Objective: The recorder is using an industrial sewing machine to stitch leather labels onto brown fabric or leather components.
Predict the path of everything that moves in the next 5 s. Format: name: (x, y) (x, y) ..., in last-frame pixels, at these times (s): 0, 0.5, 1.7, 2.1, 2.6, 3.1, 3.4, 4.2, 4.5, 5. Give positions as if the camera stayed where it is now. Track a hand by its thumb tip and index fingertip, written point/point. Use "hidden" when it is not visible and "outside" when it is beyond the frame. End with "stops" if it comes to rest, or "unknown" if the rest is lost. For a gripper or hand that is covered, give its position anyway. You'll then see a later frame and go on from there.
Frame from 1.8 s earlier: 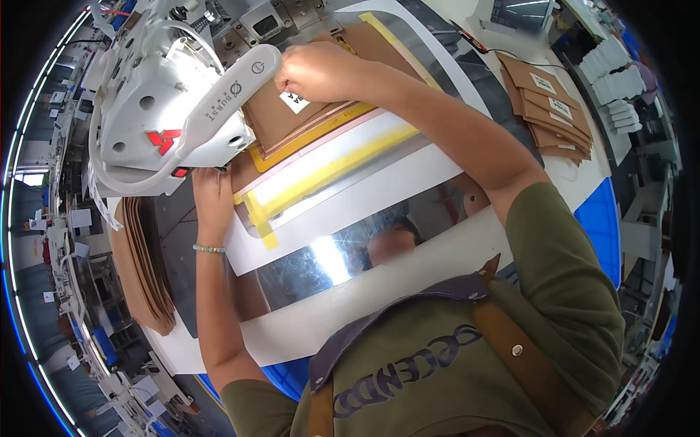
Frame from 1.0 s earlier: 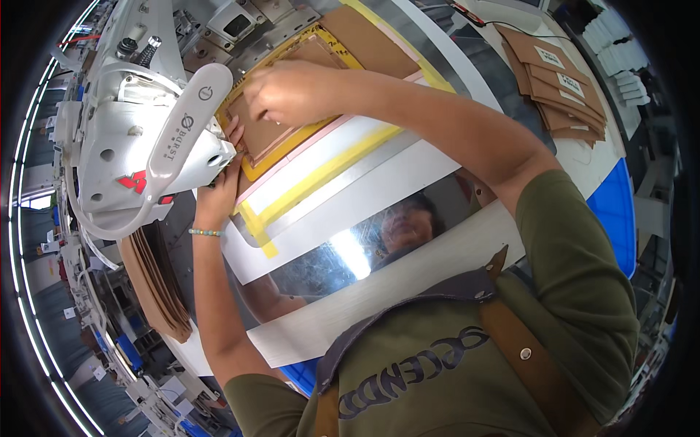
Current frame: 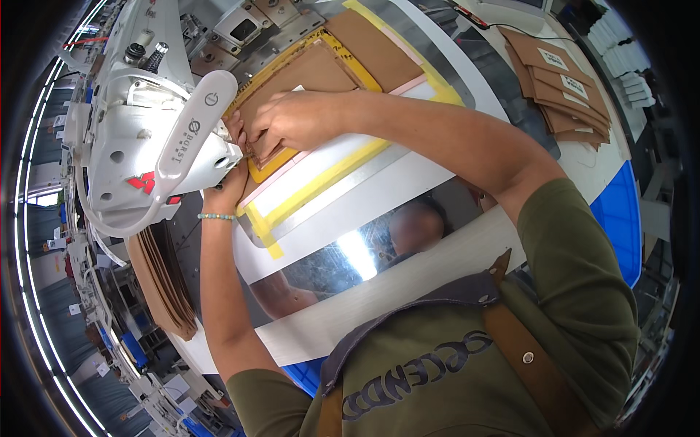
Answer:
brown pocket piece with white label: (295, 92) (287, 107) (288, 106) (288, 105) (291, 97) (296, 98) (292, 97) (293, 96) stops
left hand: (242, 137)/(241, 116) (229, 127)/(226, 112) (242, 134)/(247, 120) (244, 132)/(243, 116) (255, 143)/(242, 115) (259, 139)/(244, 113) (256, 137)/(242, 112) (260, 138)/(241, 109) (251, 138)/(240, 112) (253, 134)/(244, 126)
right hand: (283, 145)/(264, 165) (280, 118)/(276, 108) (282, 101)/(281, 105) (275, 116)/(264, 121) (281, 133)/(267, 151) (281, 145)/(270, 159) (281, 131)/(272, 137) (286, 139)/(267, 158) (282, 132)/(264, 147) (277, 132)/(256, 140)

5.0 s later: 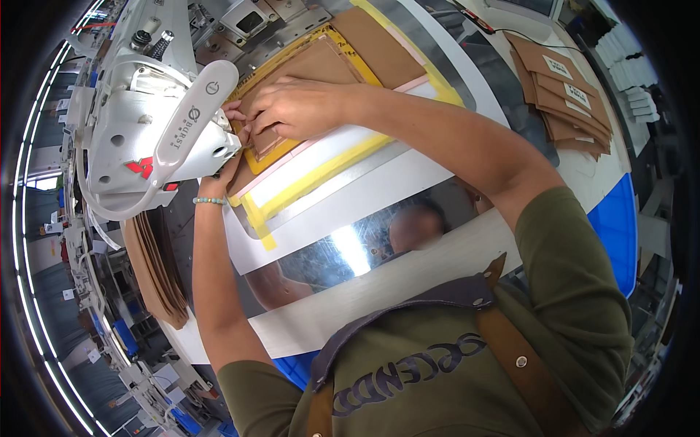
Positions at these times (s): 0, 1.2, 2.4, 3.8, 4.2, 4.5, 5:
brown pocket piece with white label: (297, 90) (295, 90) (295, 86) (323, 142) stops
left hand: (251, 128)/(243, 120) (229, 136)/(228, 107) (231, 141)/(242, 119) (276, 209)/(281, 188) (298, 188)/(294, 154) (303, 188)/(295, 154) (312, 183)/(304, 147)
right hand: (276, 127)/(254, 134) (281, 132)/(264, 152) (279, 131)/(268, 143) (376, 105)/(361, 100) (388, 112)/(360, 97) stops

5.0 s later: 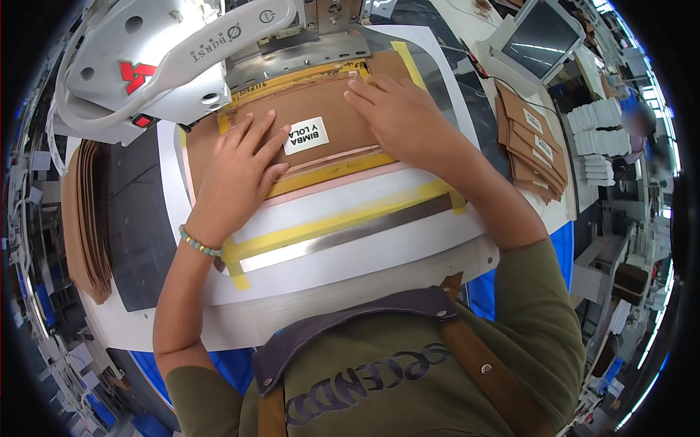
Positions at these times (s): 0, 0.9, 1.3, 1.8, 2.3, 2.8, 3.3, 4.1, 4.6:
brown pocket piece with white label: (306, 126) (300, 138) (315, 139) (327, 141) (318, 149) (291, 162) (218, 174) (169, 173) (168, 144)
brown fabric panel: (308, 135) (297, 140) (292, 142) (285, 145) (274, 148) (260, 150) (233, 157) (214, 145) (205, 119)
left hand: (282, 167)/(286, 128) (288, 160)/(288, 125) (310, 160)/(310, 127) (316, 149)/(318, 122) (298, 149)/(302, 124) (261, 186)/(271, 159) (261, 200)/(269, 159) (253, 186)/(258, 148) (246, 148)/(247, 118)
right hand: (377, 119)/(356, 99) (364, 117)/(343, 103) (354, 122)/(335, 108) (342, 125)/(326, 113) (342, 134)/(322, 123) (337, 136)/(311, 130) (306, 151)/(274, 143) (341, 111)/(319, 106) (338, 108)/(319, 104)

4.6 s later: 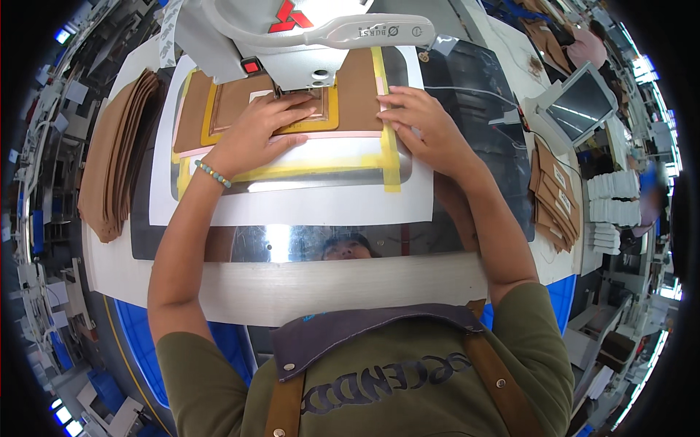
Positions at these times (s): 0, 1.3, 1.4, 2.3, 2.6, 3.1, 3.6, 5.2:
brown pocket piece with white label: (268, 96) (284, 87) (284, 87) (284, 87) (303, 90) (160, 221) (153, 240) hidden
brown fabric panel: (276, 98) (275, 96) (289, 96) (369, 89) (291, 108) (172, 202) (168, 214) hidden
left hand: (305, 138)/(312, 111) (194, 120)/(196, 100) (202, 119)/(206, 98) (266, 100)/(265, 91) (194, 113)/(196, 100) (133, 284)/(122, 276) (121, 286)/(122, 290) (210, 191)/(211, 172)
right hand: (399, 126)/(383, 118) (400, 170)/(380, 160) (399, 180)/(377, 171) (374, 201)/(359, 196) (378, 193)/(362, 187) (387, 188)/(369, 185) (382, 187)/(368, 182) (398, 146)/(388, 136)

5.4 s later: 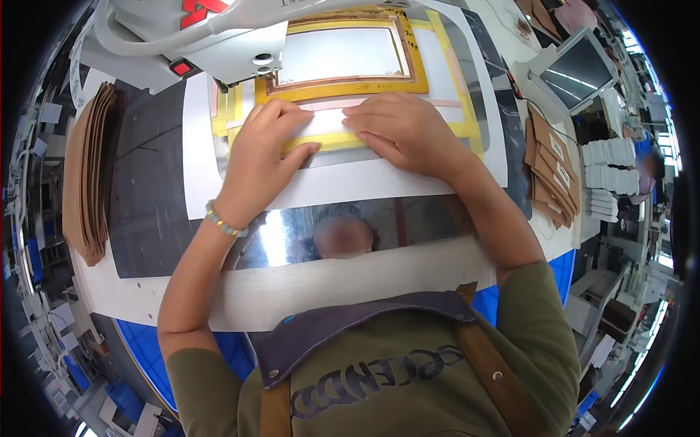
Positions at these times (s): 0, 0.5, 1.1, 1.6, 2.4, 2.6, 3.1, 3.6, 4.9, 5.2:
brown fabric panel: hidden hidden hidden hidden hidden hidden hidden hidden (68, 200) (72, 180)
small white scrap: hidden hidden (346, 108) (323, 126) (301, 71) (300, 75) hidden hidden hidden hidden
left hand: (309, 141)/(309, 116) (307, 143)/(297, 131) (304, 131)/(296, 133) (302, 138)/(306, 120) (292, 152)/(265, 96) (290, 148)/(269, 100) (286, 140)/(266, 98) unknown
right hand: (364, 137)/(350, 125) (369, 140)/(353, 130) (363, 132)/(350, 110) (346, 122)/(341, 111) (301, 83)/(293, 76) (302, 83)/(296, 76) (402, 67)/(399, 69) (407, 72)/(404, 74) (389, 75)/(363, 61) (411, 68)/(394, 58)

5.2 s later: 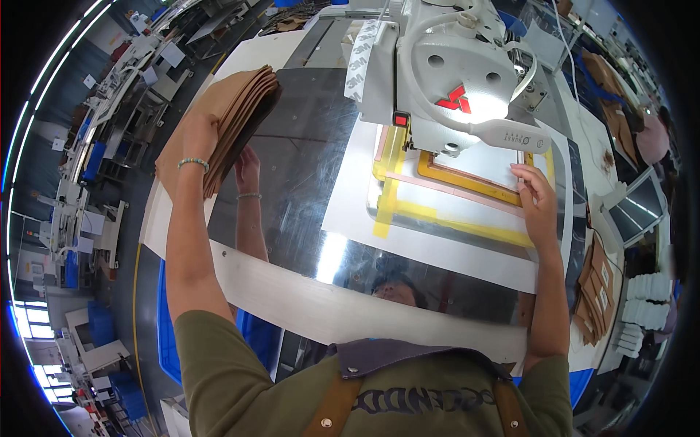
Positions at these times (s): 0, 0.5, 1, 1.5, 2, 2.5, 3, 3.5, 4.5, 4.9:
brown fabric panel: (199, 126) (202, 126) (222, 129) (321, 164) (344, 157) (490, 164) (507, 171) (500, 167) (498, 167) (508, 169)
left hand: (211, 121)/(212, 118) (224, 110)/(222, 111) (250, 141)/(253, 132) (272, 218)/(278, 205) (241, 205)/(251, 191) (370, 168)/(393, 157) (380, 183)/(398, 160) (376, 185)/(388, 163) (380, 191)/(394, 163) (373, 189)/(387, 163)
right hand: (523, 184)/(515, 173) (516, 189)/(508, 182) (507, 194)/(502, 184) (395, 215)/(388, 205) (410, 203)/(409, 202) (535, 226)/(535, 225) (538, 231)/(545, 208) (533, 239)/(542, 214) stops

